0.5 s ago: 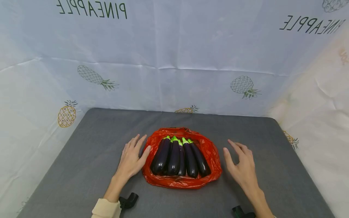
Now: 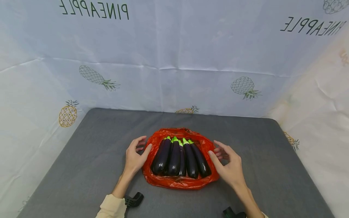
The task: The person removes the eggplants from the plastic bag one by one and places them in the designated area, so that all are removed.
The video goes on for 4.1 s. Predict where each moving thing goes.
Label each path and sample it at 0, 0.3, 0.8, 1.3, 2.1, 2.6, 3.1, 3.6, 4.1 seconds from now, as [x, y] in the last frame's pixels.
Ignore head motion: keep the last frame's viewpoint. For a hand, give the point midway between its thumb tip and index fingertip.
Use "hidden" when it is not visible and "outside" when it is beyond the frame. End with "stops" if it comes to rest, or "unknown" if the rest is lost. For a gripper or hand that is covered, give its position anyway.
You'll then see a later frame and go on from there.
dark purple eggplant: [174, 158] [174, 158] [174, 158] [174, 158] [174, 156] [176, 153] [187, 146] [207, 141] [223, 143]
right hand: [213, 150] [201, 150] [184, 150] [176, 151] [174, 153] [175, 151] [187, 145] [209, 140] [226, 141]

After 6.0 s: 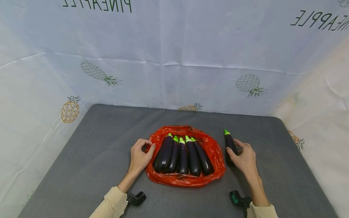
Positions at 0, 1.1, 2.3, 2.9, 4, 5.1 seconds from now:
right hand: [234, 145] [222, 139] [194, 141] [182, 143] [169, 146] [166, 148]

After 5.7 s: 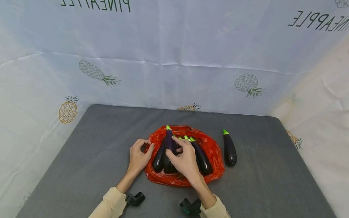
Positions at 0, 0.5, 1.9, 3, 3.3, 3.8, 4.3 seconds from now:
dark purple eggplant: [170, 146] [179, 142] [234, 135] [241, 144] stops
right hand: [169, 145] [179, 142] [237, 135] [246, 142] stops

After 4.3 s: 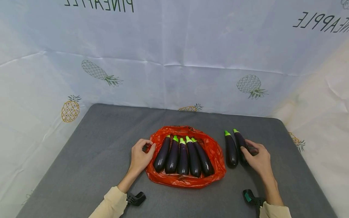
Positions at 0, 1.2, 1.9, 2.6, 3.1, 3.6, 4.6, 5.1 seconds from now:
dark purple eggplant: [203, 158] [203, 158] [203, 158] [202, 156] [203, 155] [203, 153] [224, 141] [243, 139]
right hand: [247, 146] [214, 147] [199, 155] [202, 155] [202, 155] [203, 153] [228, 142] [247, 139]

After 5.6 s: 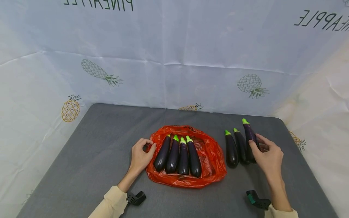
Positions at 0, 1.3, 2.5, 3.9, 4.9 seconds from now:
dark purple eggplant: [252, 140] [256, 144] [251, 146] [253, 149] [253, 149]
right hand: [256, 139] [261, 143] [257, 146] [240, 142] [216, 146]

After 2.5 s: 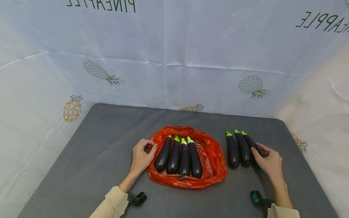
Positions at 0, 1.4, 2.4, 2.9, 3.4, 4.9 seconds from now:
right hand: [258, 148] [241, 143] [217, 147] [206, 151] [198, 154] [193, 156]

